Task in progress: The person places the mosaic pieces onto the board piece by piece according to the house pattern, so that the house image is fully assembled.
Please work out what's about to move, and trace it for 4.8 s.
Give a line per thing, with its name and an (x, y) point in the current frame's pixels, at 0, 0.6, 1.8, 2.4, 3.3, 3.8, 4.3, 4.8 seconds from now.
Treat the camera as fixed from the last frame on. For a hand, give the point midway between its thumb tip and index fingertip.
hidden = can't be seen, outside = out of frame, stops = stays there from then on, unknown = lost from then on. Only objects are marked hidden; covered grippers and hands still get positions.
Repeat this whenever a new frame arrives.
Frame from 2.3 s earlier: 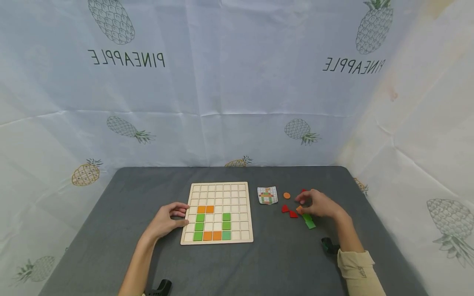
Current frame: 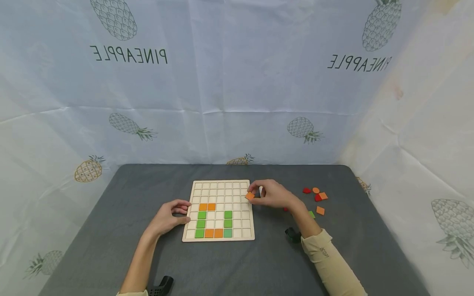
orange square tile: (250, 196) (224, 203) (220, 207) stops
right hand: (249, 200) (221, 208) (223, 210) (257, 201) (312, 203) (319, 211) stops

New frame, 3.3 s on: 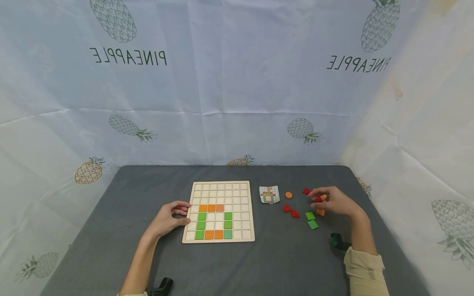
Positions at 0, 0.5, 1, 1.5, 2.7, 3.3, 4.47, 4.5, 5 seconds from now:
orange square tile: (321, 212) (320, 211) (320, 211) (320, 210) (319, 209) (300, 196) (235, 204) (234, 204) (229, 207)
right hand: (311, 204) (319, 212) (320, 213) (319, 213) (320, 212) (300, 200) (233, 208) (232, 208) (227, 211)

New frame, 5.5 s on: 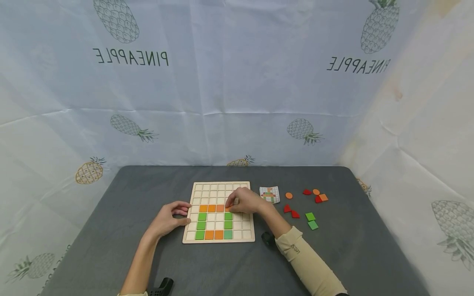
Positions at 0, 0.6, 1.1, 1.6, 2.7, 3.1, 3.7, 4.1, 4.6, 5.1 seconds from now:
red quarter-circle tile: (318, 200) (318, 200) (318, 200) hidden (318, 199) (318, 199) (316, 198) (306, 192) (275, 191) (247, 201)
right hand: (226, 212) (235, 208) (265, 197) (302, 192) (321, 200) (319, 201) (316, 199) (307, 196) (274, 196) (245, 207)

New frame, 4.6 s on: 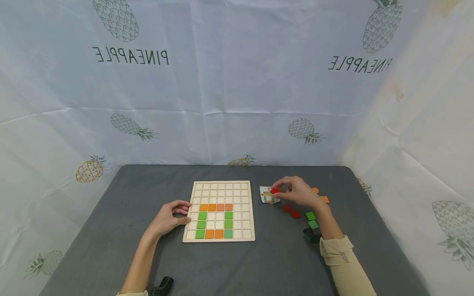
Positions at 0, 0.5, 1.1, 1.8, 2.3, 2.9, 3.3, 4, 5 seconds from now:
red quarter-circle tile: (275, 191) (247, 201) (239, 206) stops
red quarter-circle tile: (287, 209) (287, 209) (287, 209) hidden hidden (288, 208) (288, 209) (287, 208) (262, 198)
right hand: (274, 196) (245, 206) (235, 211) (241, 210) (268, 209) (288, 212) (288, 212) (288, 212) (262, 202)

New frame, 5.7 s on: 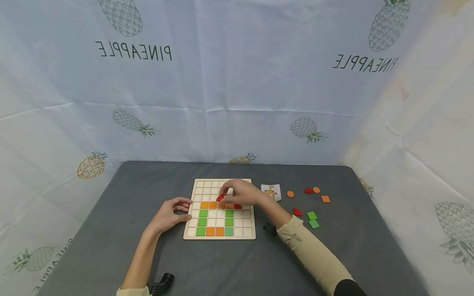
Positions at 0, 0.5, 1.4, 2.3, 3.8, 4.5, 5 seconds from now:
red quarter-circle tile: (221, 198) (202, 203) (196, 206) stops
right hand: (219, 201) (200, 207) (194, 208) (209, 203) (306, 188) (308, 194) (308, 195)

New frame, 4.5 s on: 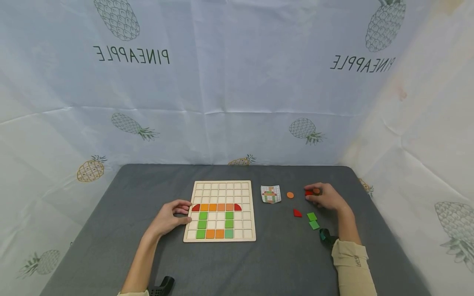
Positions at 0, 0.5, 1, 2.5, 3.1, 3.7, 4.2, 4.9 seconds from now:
red quarter-circle tile: (309, 192) (309, 193) (307, 195) (293, 187) (253, 190) (217, 197) (214, 198) (209, 201)
right hand: (307, 195) (307, 196) (308, 198) (294, 190) (252, 193) (214, 202) (207, 203) (208, 205)

